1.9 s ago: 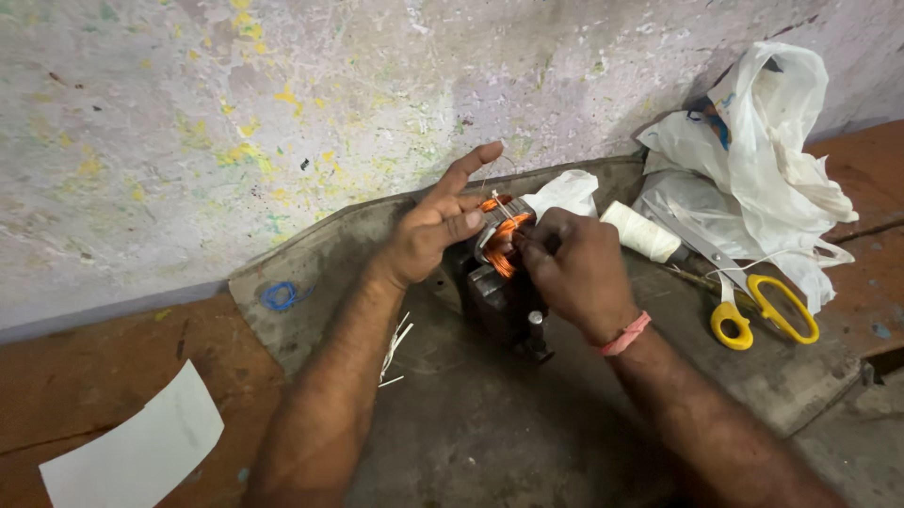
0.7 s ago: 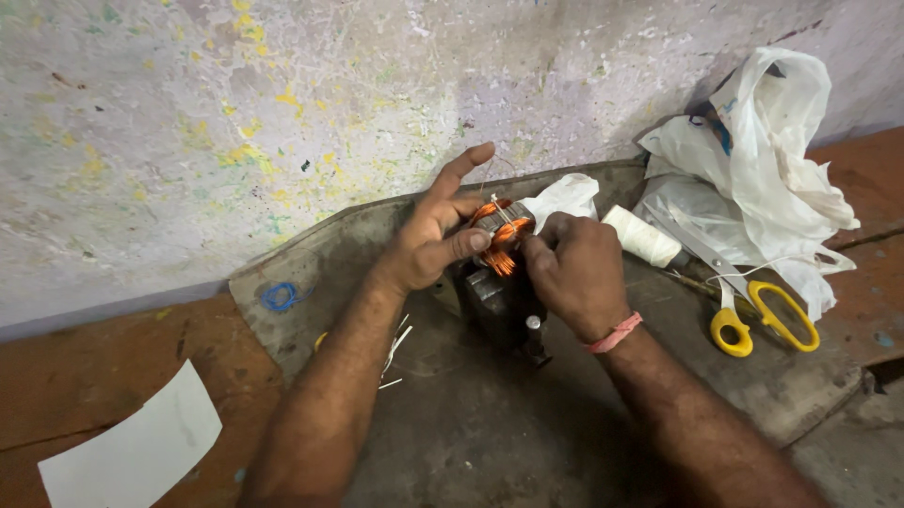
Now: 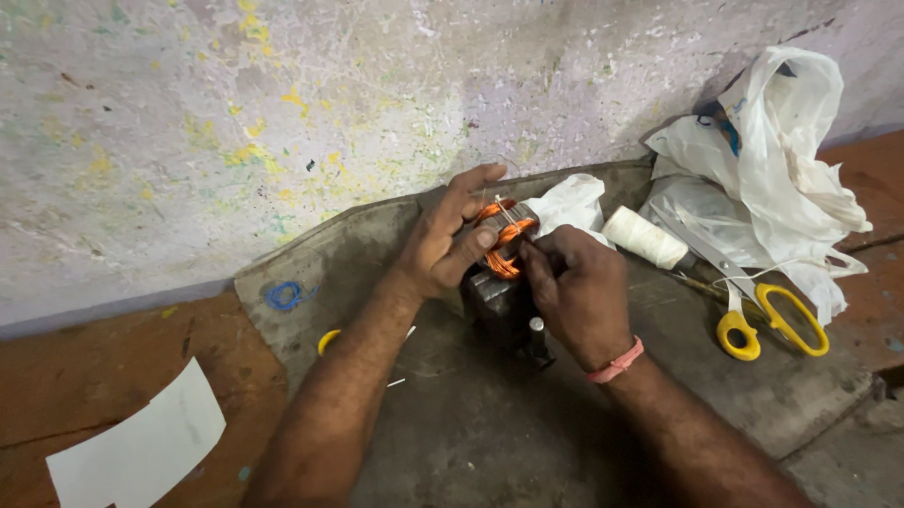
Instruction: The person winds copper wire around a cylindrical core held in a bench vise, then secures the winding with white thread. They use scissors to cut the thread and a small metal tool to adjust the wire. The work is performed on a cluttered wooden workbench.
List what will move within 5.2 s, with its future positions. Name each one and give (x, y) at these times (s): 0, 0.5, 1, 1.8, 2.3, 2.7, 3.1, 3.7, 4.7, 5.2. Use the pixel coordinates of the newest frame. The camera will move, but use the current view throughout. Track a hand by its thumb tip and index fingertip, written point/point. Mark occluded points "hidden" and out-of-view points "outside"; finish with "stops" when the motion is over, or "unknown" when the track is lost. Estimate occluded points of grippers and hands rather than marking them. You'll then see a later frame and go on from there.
left hand: (496, 234)/(498, 166) (493, 245)/(486, 153) (494, 240)/(498, 150) (494, 242)/(495, 173) (486, 240)/(491, 168) (483, 249)/(488, 173) (483, 257)/(477, 170) (483, 259)/(450, 162) (491, 253)/(492, 152) (489, 252)/(481, 169)

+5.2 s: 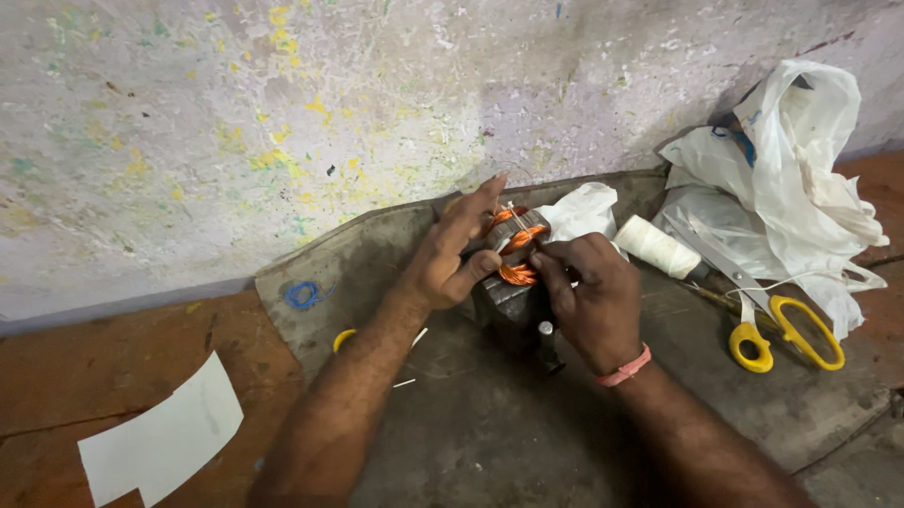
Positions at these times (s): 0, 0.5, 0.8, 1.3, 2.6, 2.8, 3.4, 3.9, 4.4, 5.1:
metal vise handle: (547, 344) (547, 344) (547, 344) (547, 344) (547, 344) (547, 344) (547, 344) (547, 344) (535, 346) (498, 386)
left hand: (500, 261)/(494, 180) (492, 268)/(491, 207) (498, 265)/(496, 219) (484, 266)/(498, 242) (491, 272)/(490, 248) (491, 270)/(492, 233) (513, 270)/(493, 242) (513, 274)/(504, 238) (519, 267)/(506, 239) (510, 270)/(502, 232)
right hand: (536, 258)/(545, 249) (534, 264)/(541, 255) (540, 269)/(545, 256) (534, 280)/(536, 252) (549, 316)/(515, 282) (546, 309)/(517, 282) (534, 271)/(526, 251) (661, 260)/(601, 306) (588, 315)/(553, 316) (484, 354)/(509, 324)

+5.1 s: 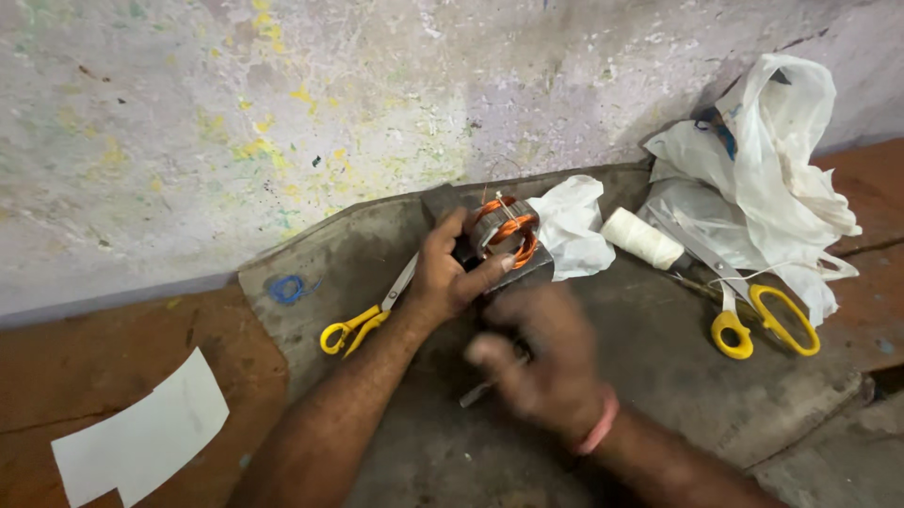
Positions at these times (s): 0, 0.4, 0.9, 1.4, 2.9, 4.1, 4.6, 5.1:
copper-wound stator core: (504, 233) (493, 228) (535, 242) (670, 319) (645, 318) stops
left hand: (504, 265)/(496, 227) (493, 257)/(489, 225) (521, 272)/(505, 254) (621, 365)/(622, 354) (628, 346)/(634, 324) (641, 341)/(631, 321) stops
right hand: (479, 350)/(503, 319) (461, 264)/(520, 209) (496, 273)/(557, 187) (661, 368)/(685, 277) (655, 354)/(659, 337) (673, 342)/(667, 341) (663, 346)/(662, 345) (659, 344)/(662, 336)

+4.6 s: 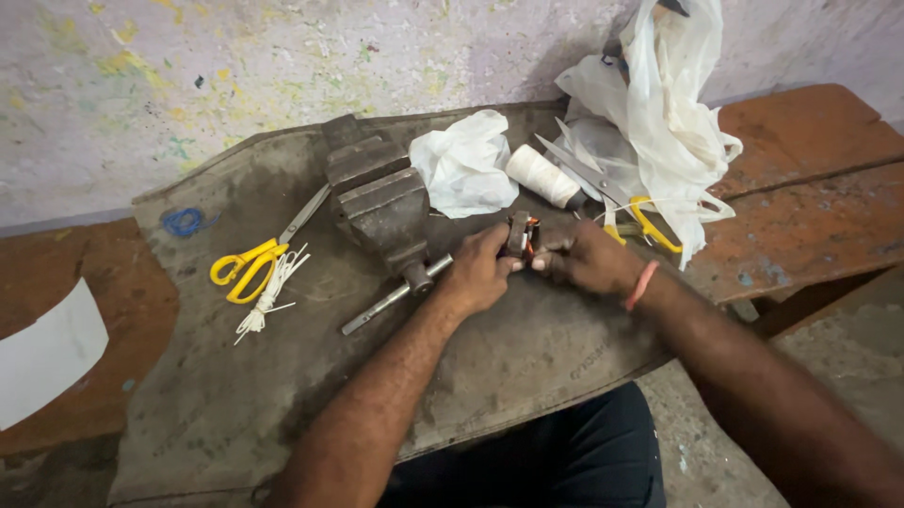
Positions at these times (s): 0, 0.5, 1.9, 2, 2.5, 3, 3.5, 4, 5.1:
copper-wound stator core: (521, 237) (520, 238) (532, 227) stops
left hand: (515, 261)/(509, 240) (518, 260)/(513, 237) (518, 246)/(521, 238) (521, 245)/(520, 236) (529, 246)/(522, 250) (539, 251)/(523, 257) (541, 247)/(522, 243) (541, 244)/(525, 244) (528, 240)/(518, 233)
right hand: (534, 264)/(536, 263) (531, 262)/(535, 254) (537, 243)/(539, 226) (539, 245)/(539, 227) (540, 245)/(537, 231) (541, 245)/(538, 233) (546, 242)/(539, 235) (551, 237)/(549, 230) (538, 253)/(541, 238)

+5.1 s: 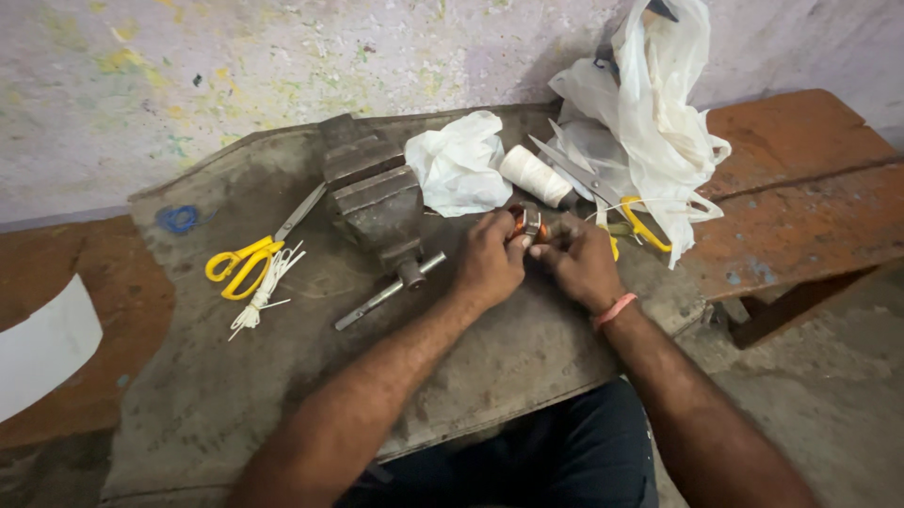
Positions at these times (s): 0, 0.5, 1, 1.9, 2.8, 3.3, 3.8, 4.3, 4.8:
length of white thread: (620, 205) (620, 205) (620, 205) (620, 205) (620, 205) (620, 205) (620, 205) (618, 209) (596, 211)
left hand: (523, 238)/(513, 232) (518, 233)/(505, 234) (515, 235)/(507, 231) (521, 228)/(505, 229) (529, 257)/(517, 245) (525, 239)/(520, 233) (525, 230)/(501, 195) (516, 250)/(515, 212) (513, 279)/(519, 260)
right hand: (533, 251)/(536, 236) (529, 258)/(532, 241) (519, 250)/(535, 240) (533, 256)/(541, 221) (579, 251)/(581, 227) (584, 244)/(590, 221) (659, 217)/(666, 199) (648, 201)/(650, 198) (606, 225)/(596, 208)

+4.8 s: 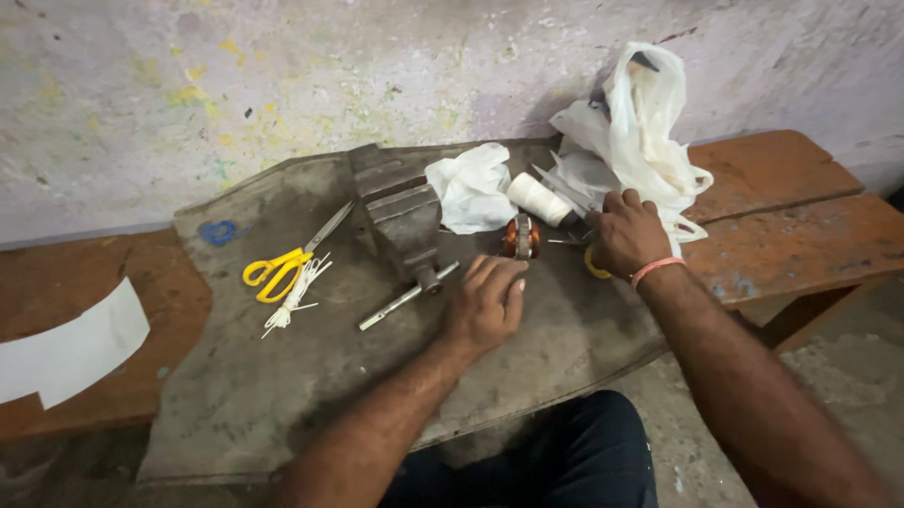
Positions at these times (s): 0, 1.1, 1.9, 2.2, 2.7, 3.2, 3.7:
length of white thread: (590, 234) (619, 187) (595, 188) (561, 265) (563, 261) (588, 282) (574, 272)
left hand: (517, 283)/(522, 267) (513, 280)/(515, 273) (509, 276)/(508, 258) (530, 291)/(526, 277) (558, 294)/(558, 291) (562, 330)/(566, 324) (586, 337)/(570, 283)
right hand: (599, 244)/(589, 230) (648, 113)/(637, 104) (608, 173)/(591, 164) (594, 228)/(578, 219) (579, 239)/(573, 218) (614, 198)/(607, 180) (578, 237)/(561, 207)

